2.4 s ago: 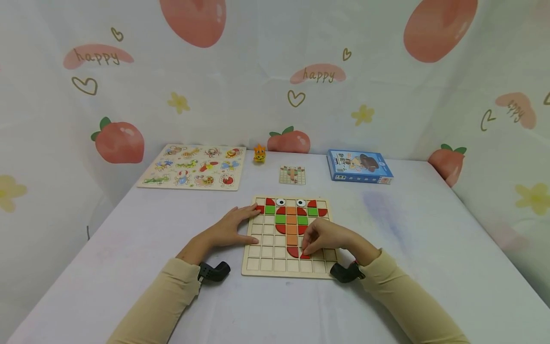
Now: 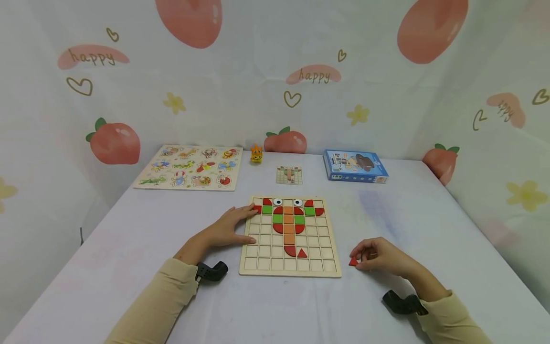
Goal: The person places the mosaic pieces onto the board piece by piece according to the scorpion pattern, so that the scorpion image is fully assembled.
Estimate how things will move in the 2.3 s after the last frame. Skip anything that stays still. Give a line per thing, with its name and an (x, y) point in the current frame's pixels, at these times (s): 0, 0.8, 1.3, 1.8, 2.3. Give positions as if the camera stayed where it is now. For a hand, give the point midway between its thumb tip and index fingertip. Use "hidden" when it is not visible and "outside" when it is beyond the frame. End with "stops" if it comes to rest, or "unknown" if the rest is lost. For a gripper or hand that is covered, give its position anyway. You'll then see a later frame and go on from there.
red triangle mosaic piece: (353, 262) (331, 249) (307, 260) (302, 264) hidden
right hand: (352, 265) (328, 253) (303, 257) (301, 262) unknown

